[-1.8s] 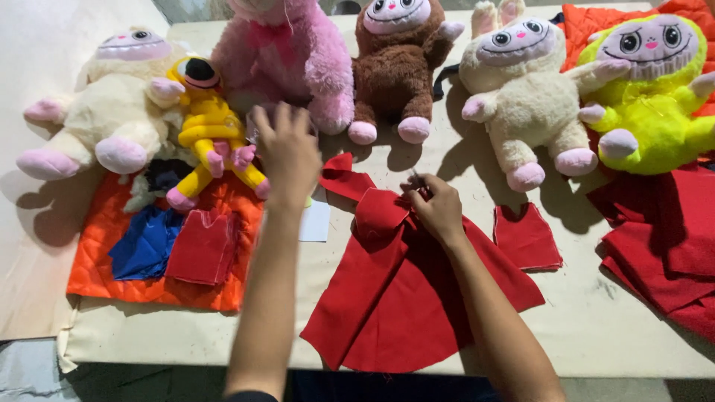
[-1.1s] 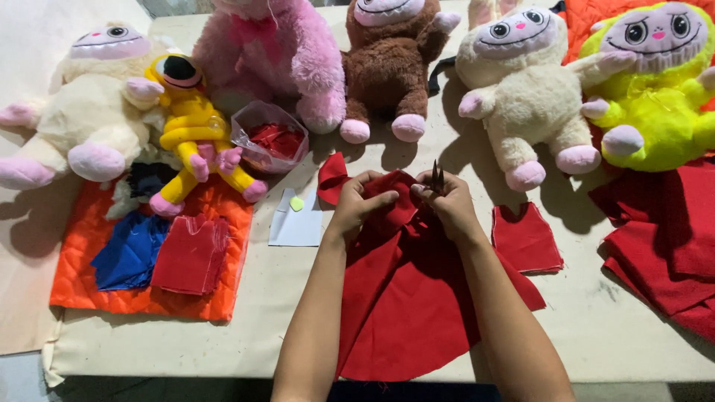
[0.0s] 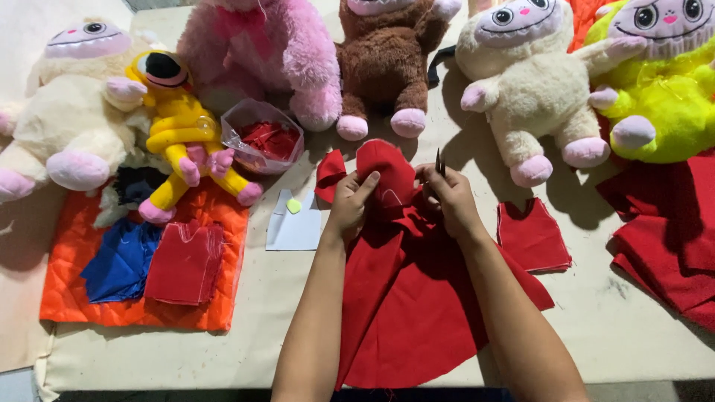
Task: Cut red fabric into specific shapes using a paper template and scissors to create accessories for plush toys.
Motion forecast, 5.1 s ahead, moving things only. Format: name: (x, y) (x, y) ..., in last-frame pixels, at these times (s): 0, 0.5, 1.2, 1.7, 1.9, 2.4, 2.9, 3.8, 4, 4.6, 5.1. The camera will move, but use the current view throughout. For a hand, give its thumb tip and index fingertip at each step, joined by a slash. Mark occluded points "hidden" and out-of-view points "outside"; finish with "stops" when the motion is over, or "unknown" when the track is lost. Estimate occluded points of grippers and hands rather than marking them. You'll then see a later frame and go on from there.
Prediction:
small red fabric piece with chalk mark: (385, 174) (387, 183) (401, 175) (389, 213) (391, 215) (387, 208) (390, 211) (392, 213) (392, 213) (395, 234) (388, 193)
black thread snips: (440, 166) (438, 172) (458, 170) (430, 179) (428, 183) (408, 190) (405, 192) (409, 184) (405, 184) (398, 188) (432, 172)
left hand: (381, 170)/(386, 169) (399, 186)/(388, 177) (351, 168)/(361, 165) (382, 182)/(392, 186) (408, 195)/(399, 190) (392, 184)/(382, 195) (400, 185)/(387, 198) (402, 187)/(386, 201) (392, 180)/(381, 202) (401, 197)/(389, 214) (361, 164)/(368, 182)
right hand: (427, 169)/(417, 175) (413, 179)/(414, 173) (432, 172)/(435, 166) (406, 188)/(407, 187) (403, 192)/(402, 190) (413, 186)/(401, 192) (404, 188)/(395, 190) (413, 182)/(400, 184) (410, 182)/(399, 180) (406, 188)/(392, 183) (423, 175)/(412, 172)

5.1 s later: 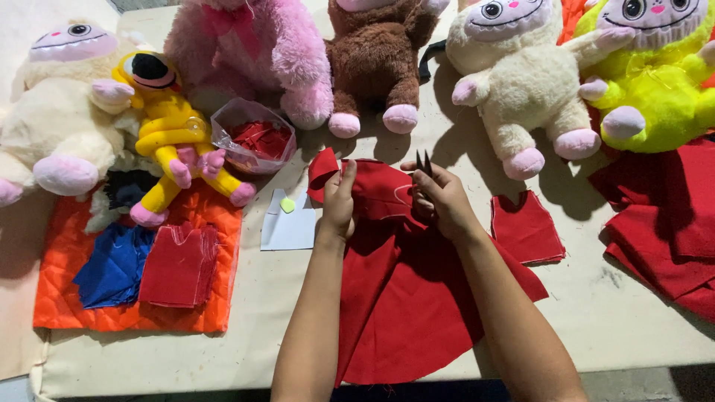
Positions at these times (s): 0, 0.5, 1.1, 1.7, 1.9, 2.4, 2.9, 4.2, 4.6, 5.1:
small red fabric piece with chalk mark: (381, 190) (383, 187) (405, 169) (389, 176) (392, 174) (399, 163) (382, 176) (379, 213) (380, 195) (383, 200)
black thread snips: (425, 168) (427, 170) (450, 168) (444, 171) (448, 170) (454, 176) (429, 194) (416, 184) stops
left hand: (354, 161)/(361, 180) (363, 160)/(378, 163) (394, 192)/(373, 143) (371, 169)/(372, 164) (357, 162)/(373, 158) (373, 174)/(367, 157) (368, 174)/(373, 173) (389, 204)/(385, 192) (385, 181)/(378, 170) (387, 187)/(383, 172)
right hand: (416, 171)/(405, 168) (407, 184)/(412, 173) (422, 166)/(419, 161) (409, 174)/(412, 172) (418, 171)/(419, 169) (427, 164)/(429, 161) (413, 179)/(407, 177) (396, 187)/(393, 184) (417, 178)/(407, 183) (415, 180)/(406, 189)

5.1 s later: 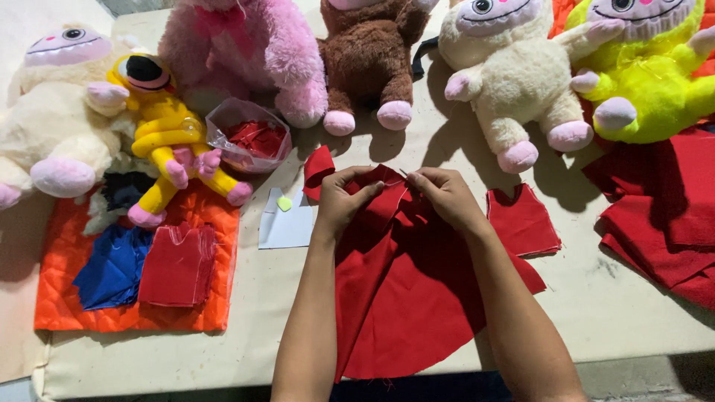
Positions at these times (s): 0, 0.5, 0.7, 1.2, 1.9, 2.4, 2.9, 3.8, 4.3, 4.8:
small red fabric piece with chalk mark: (380, 198) (380, 197) (380, 198) (384, 200) (381, 197) (382, 201) (382, 215) (403, 161) (374, 155) (379, 157)
black thread snips: (408, 179) (411, 174) (407, 180) (409, 174) (417, 169) (410, 176) (410, 177) (446, 162) (393, 175) (392, 178)
left hand: (383, 185)/(379, 170) (380, 184)/(376, 169) (383, 185)/(378, 170) (386, 191)/(382, 174) (383, 183)/(378, 168) (383, 187)/(379, 171) (394, 202)/(392, 175) (411, 197)/(397, 143) (368, 168)/(357, 138) (379, 172)/(364, 144)
right hand: (412, 177)/(403, 186) (413, 171)/(404, 179) (406, 178)/(399, 186) (414, 173)/(405, 182) (420, 166)/(410, 182) (413, 177)/(405, 191) (395, 188)/(394, 188) (431, 159)/(435, 181) (396, 184)/(384, 183) (396, 177)/(382, 187)

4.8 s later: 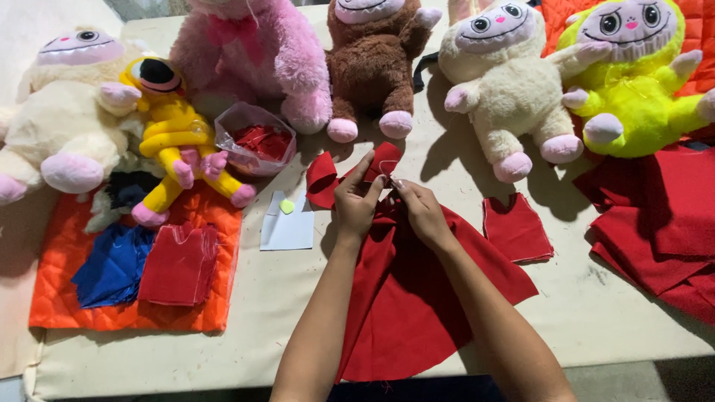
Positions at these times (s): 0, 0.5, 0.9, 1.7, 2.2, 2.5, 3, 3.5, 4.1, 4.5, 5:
black thread snips: (394, 183) (394, 181) (395, 181) (394, 180) (398, 181) (398, 178) (402, 180) (400, 175) (402, 175) stops
left hand: (383, 177)/(370, 149) (380, 175)/(366, 147) (384, 176)/(366, 145) (387, 177)/(358, 139) (395, 187)/(363, 145) (393, 182)/(358, 141) (382, 174)/(366, 148) (390, 178)/(366, 150) (395, 180)/(368, 150) (401, 183)/(376, 155) (381, 174)/(359, 147)
right hand: (399, 183)/(384, 192) (399, 181)/(387, 181) (399, 181)/(387, 181) (399, 180)/(390, 179) (403, 179)/(395, 178) (401, 179)/(393, 178) (405, 177)/(396, 176) (406, 176)/(397, 176) (408, 177)/(398, 178) (412, 177)/(402, 177) (416, 173)/(402, 176)

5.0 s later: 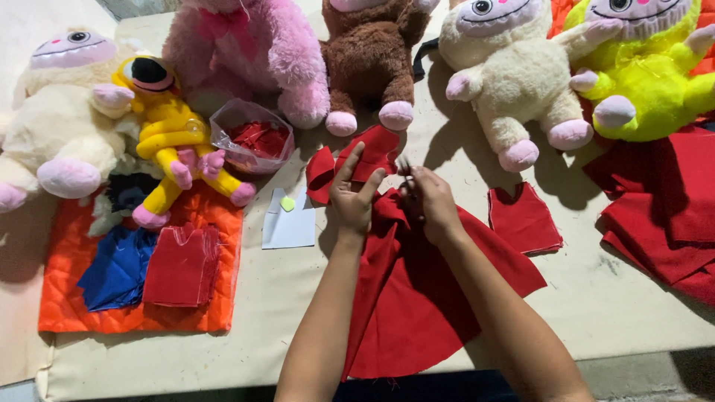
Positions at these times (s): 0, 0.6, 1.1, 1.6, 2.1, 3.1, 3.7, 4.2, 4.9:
small red fabric piece with chalk mark: (372, 153) (397, 171) (378, 157) (384, 159) (386, 161) (385, 157) (379, 158) (391, 161) (393, 158)
black thread snips: (404, 169) (444, 162) (423, 166) (400, 178) (401, 178) (399, 177) (408, 188) (412, 176) (414, 183)
left hand: (379, 169)/(355, 142) (386, 174)/(386, 146) (382, 172)/(368, 148) (389, 176)/(375, 149) (388, 175)/(375, 148) (391, 180)/(379, 148) (383, 177)/(375, 148) (397, 183)/(389, 150) (401, 184)/(395, 154)
right hand: (415, 167)/(401, 170) (411, 170)/(416, 166) (426, 157)/(404, 171) (402, 177)/(401, 198) (405, 178)/(400, 194) (403, 177)/(399, 193) (417, 183)/(418, 212) (418, 176)/(421, 201) (418, 180)/(423, 209)

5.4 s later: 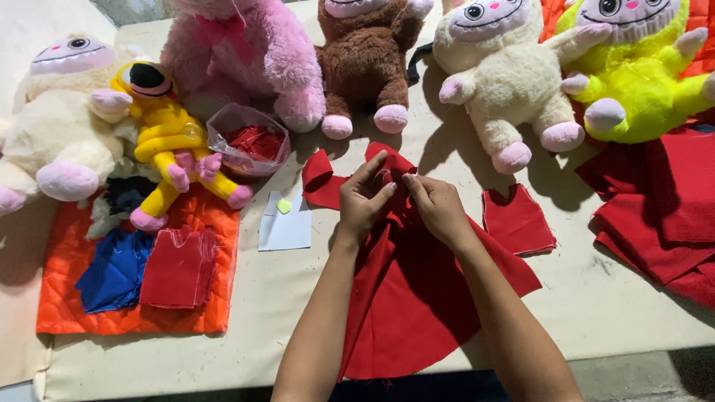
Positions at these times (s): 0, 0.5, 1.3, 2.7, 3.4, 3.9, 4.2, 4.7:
black thread snips: (406, 180) (414, 177) (399, 181) (401, 178) (404, 175) (404, 177) (404, 182) (437, 161)
right hand: (406, 174)/(411, 203) (423, 172)/(423, 201) (404, 177)/(405, 199) (402, 177)/(406, 203) (402, 175)/(405, 203) (405, 176)/(406, 203) (405, 178)/(406, 204) (434, 153)/(428, 146)

